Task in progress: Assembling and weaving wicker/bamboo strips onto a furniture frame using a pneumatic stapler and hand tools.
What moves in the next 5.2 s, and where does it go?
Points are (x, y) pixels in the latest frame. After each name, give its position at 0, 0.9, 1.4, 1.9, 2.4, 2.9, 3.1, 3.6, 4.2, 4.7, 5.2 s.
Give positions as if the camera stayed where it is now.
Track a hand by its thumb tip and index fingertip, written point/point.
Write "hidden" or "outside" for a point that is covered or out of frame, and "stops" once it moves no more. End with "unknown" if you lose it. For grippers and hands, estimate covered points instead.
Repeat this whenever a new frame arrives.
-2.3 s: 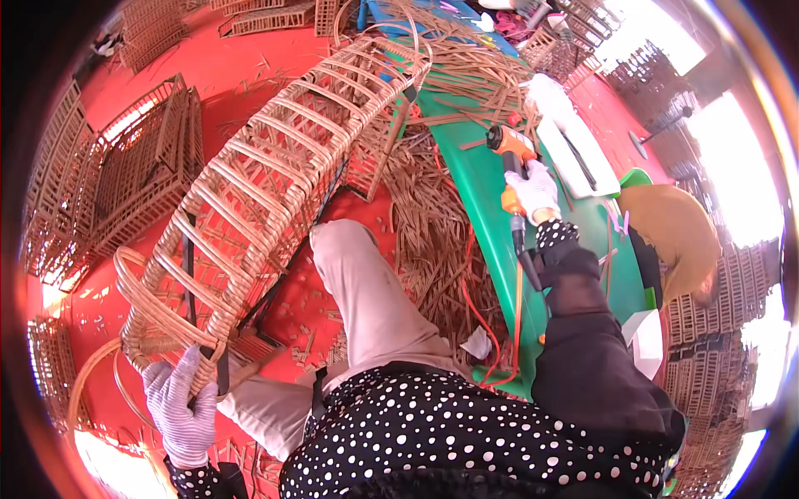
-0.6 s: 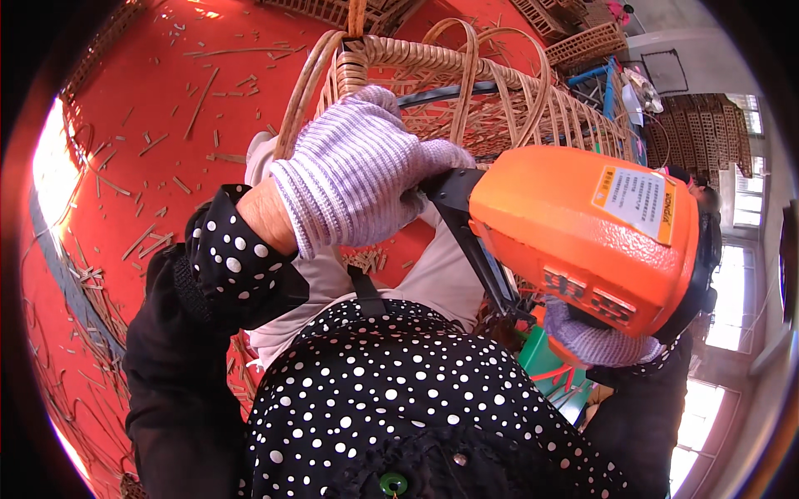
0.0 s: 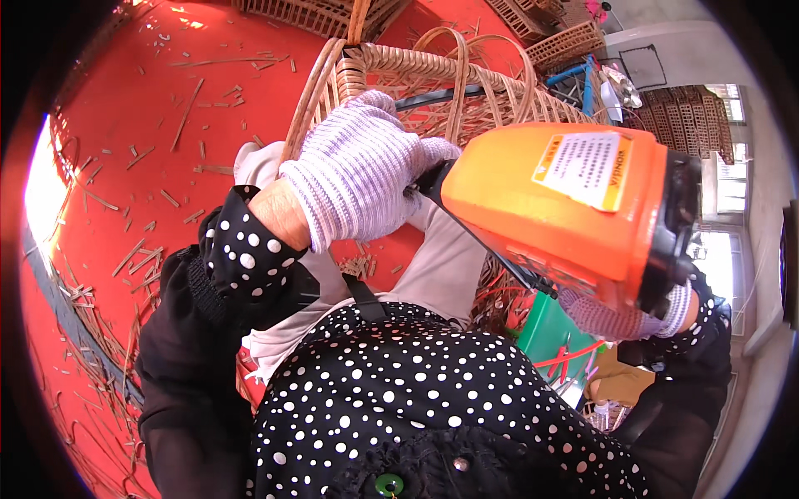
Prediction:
woven wicker furniture frame: (468, 100) (513, 141) (518, 148) (523, 141) (529, 136) (514, 147) (524, 144) (529, 152) (526, 172) (529, 166) (506, 144)
orange pneumatic stapler: (568, 225) (583, 289) (590, 277) stops
red-handled snips: hidden hidden hidden hidden hidden (546, 362) (546, 362) (546, 362) (546, 362) (578, 356) (458, 221)
long arching wicker strip: (360, 15) outside hidden hidden outside outside outside hidden (372, 13) outside outside
curved wicker strip: (311, 90) (291, 82) (283, 89) (292, 87) (308, 87) (291, 132) (292, 136) (300, 73) hidden hidden (306, 75)
left hand: (412, 192)/(446, 163) (413, 224)/(440, 160) (415, 200)/(419, 161) (442, 200)/(411, 189) (427, 211)/(410, 201) (418, 237)/(415, 213) (435, 239)/(417, 221) (457, 198)/(421, 196) (402, 161)/(376, 162) (416, 184)/(433, 187) (466, 188)/(431, 183)
right hand: (572, 291)/(555, 241) (576, 294)/(580, 292) (547, 235)/(549, 226) (435, 188)/(457, 151) (524, 159)/(487, 174) (505, 227)/(511, 234) (508, 209)/(507, 217) (441, 96)/(429, 118) (583, 381)/(581, 380) (573, 351)/(583, 345) (490, 239)/(516, 188)

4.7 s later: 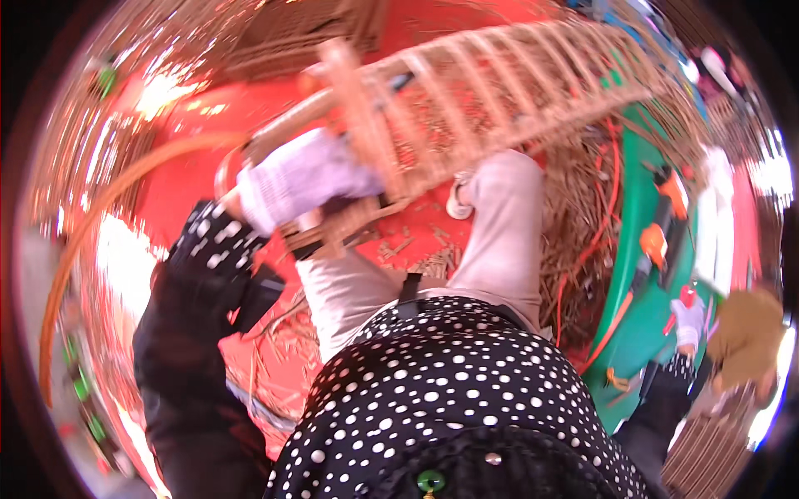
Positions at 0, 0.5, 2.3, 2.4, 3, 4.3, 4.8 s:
woven wicker furniture frame: (462, 112) (411, 110) (414, 95) (414, 95) (414, 95) (425, 82) (420, 89)
red-handled snips: (684, 306) (448, 201) hidden hidden hidden hidden hidden
long arching wicker strip: (119, 185) (163, 124) (136, 86) (102, 180) hidden hidden hidden
short wicker binding strip: hidden (358, 86) (317, 117) (317, 117) (322, 187) (292, 146) (297, 153)
curved wicker strip: hidden (230, 167) hidden hidden (213, 159) hidden (266, 252)
left hand: (347, 198)/(371, 190) (387, 181)/(363, 190) (261, 86)/(273, 84) (256, 105)/(267, 95) (296, 174)/(299, 147) (275, 179)/(272, 173) (248, 135)/(264, 137)
right hand: (675, 302)/(686, 293) (454, 216)/(422, 157) (665, 296)/(670, 305) (669, 292)/(677, 300) (338, 263)/(343, 269) (296, 158)/(318, 177) (309, 191)/(325, 185)

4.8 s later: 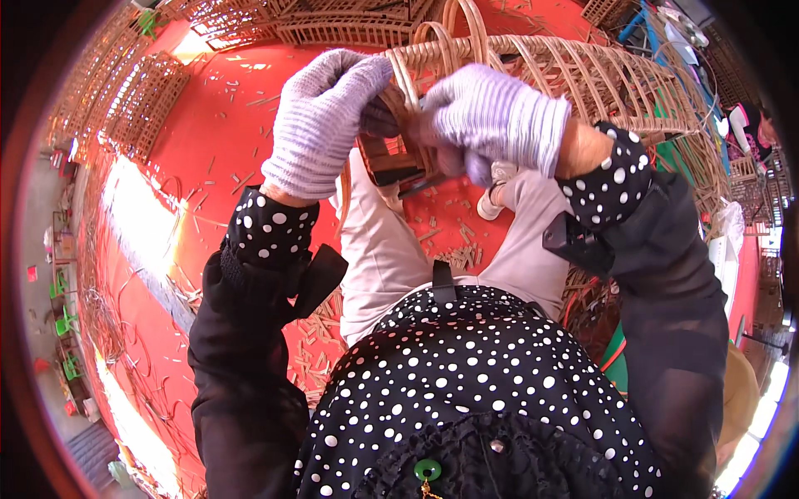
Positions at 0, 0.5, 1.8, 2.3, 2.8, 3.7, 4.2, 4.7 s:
woven wicker furniture frame: (531, 87) (547, 89) (534, 96) (546, 96) (547, 98) (533, 98) (541, 108) (571, 91)
short wicker binding strip: (402, 106) (390, 111) (401, 130) (415, 138) (397, 129) (423, 147) (424, 161) (424, 98)
curved wicker strip: (345, 193) (342, 193) hidden hidden hidden hidden hidden (367, 193)
left hand: (376, 67)/(386, 77) (376, 65)/(379, 76) (378, 91)/(383, 92) (370, 109)/(381, 117) (368, 59)/(372, 68) (342, 73)/(362, 90) (376, 47)/(387, 76) outside/(417, 16)
right hand: (416, 143)/(424, 144) (430, 153)/(412, 157) (423, 172)/(447, 143) (399, 107)/(425, 113) (405, 130)/(421, 140) (393, 111)/(401, 129) (420, 135)/(419, 150) (430, 82)/(427, 82)

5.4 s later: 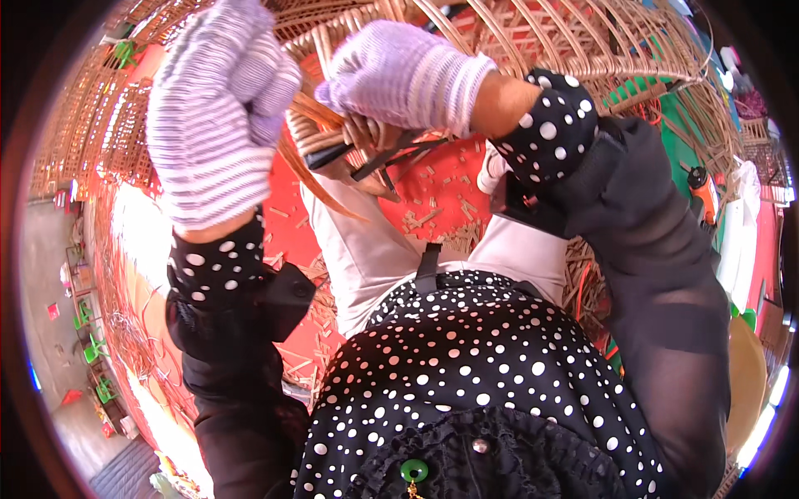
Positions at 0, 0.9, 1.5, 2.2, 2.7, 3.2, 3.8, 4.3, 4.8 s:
woven wicker furniture frame: (512, 44) (450, 65) (447, 67) (462, 61) (461, 64) (454, 63) (444, 65) (440, 60) (479, 65)
short wicker binding strip: (315, 112) (351, 157) (328, 155) (349, 151) (333, 152) (348, 149) (343, 147) (344, 140) (392, 140)
curved wicker strip: (306, 175) (281, 147) (312, 168) (292, 177) (314, 203) (267, 127) (257, 109) (262, 103) (298, 100)
left hand: (232, 8)/(244, 34) (398, 224)/(390, 215) (278, 147)/(270, 139) (341, 145)/(322, 136) (298, 174)/(297, 165) (349, 197)/(336, 184) (343, 176)/(323, 152) (345, 176)/(328, 147) (402, 190)/(402, 138)
right hand: (327, 97)/(351, 94) (364, 169)/(333, 134) (361, 150)/(353, 130) (359, 173)/(341, 132) (342, 185)/(335, 139) (376, 170)/(333, 126) (374, 173)/(352, 136) (380, 160)/(362, 128) (429, 170)/(411, 126)

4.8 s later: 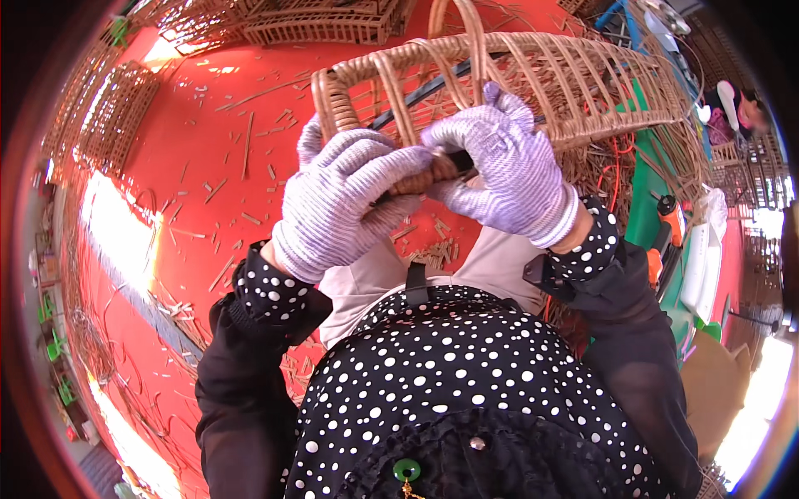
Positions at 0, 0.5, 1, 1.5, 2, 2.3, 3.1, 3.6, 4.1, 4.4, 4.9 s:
woven wicker furniture frame: (506, 97) (511, 100) (498, 105) (503, 97) (502, 89) (504, 88) (528, 106) (511, 105) (481, 100) (504, 105) (499, 87)
orange pneumatic stapler: (668, 231) (663, 241) (693, 244) hidden hidden hidden (679, 277) (679, 244) (675, 236) stops
red-handled snips: hidden hidden hidden hidden hidden hidden hidden (679, 323) (644, 337) (674, 259) (466, 182)
short wicker binding strip: (412, 156) (397, 171) (413, 175) (439, 178) hidden hidden hidden hidden hidden (426, 175) (424, 152)
left hand: (414, 206)/(424, 156) (385, 196)/(397, 155) (397, 210)/(414, 161) (423, 207)/(436, 169) (426, 202)/(436, 169) (426, 213)/(436, 170) (428, 204)/(430, 157) (374, 178)/(374, 162) (344, 160)/(356, 145) (396, 166)/(412, 152) (396, 153)/(409, 137)
right hand: (442, 188)/(434, 145) (659, 248)/(676, 257) (692, 256)/(688, 246) unknown

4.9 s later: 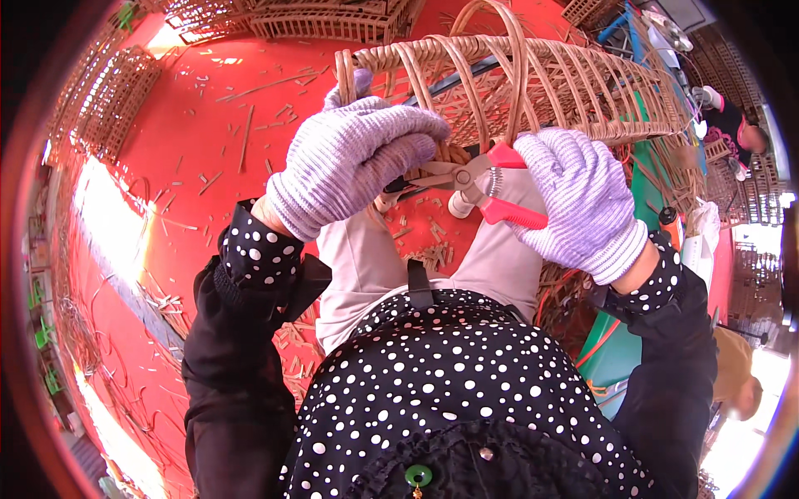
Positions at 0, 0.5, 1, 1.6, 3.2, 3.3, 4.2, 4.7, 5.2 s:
red-handled snips: (484, 182) (505, 175) (515, 252) (522, 245) (534, 252) (535, 253) (641, 343) stops
curved wicker strip: (345, 77) (356, 143) (356, 143) (356, 143) (383, 86) (382, 89) (199, 113) (192, 120) (202, 139)
left hand: (417, 148)/(431, 133) (342, 145)/(331, 83) (386, 252)/(382, 245) (414, 226)/(415, 226) (478, 135)/(486, 116) (477, 137)/(485, 118) (266, 166)/(273, 143) (250, 150)/(253, 131) (298, 193)/(300, 170)
right hand: (521, 215)/(526, 137) (522, 208)/(529, 155) (511, 282)/(527, 233) (515, 304)/(494, 243) (497, 314)/(507, 222) (497, 315)/(508, 221) (655, 355)/(655, 358) (615, 375)/(606, 396) (667, 334)/(677, 321)

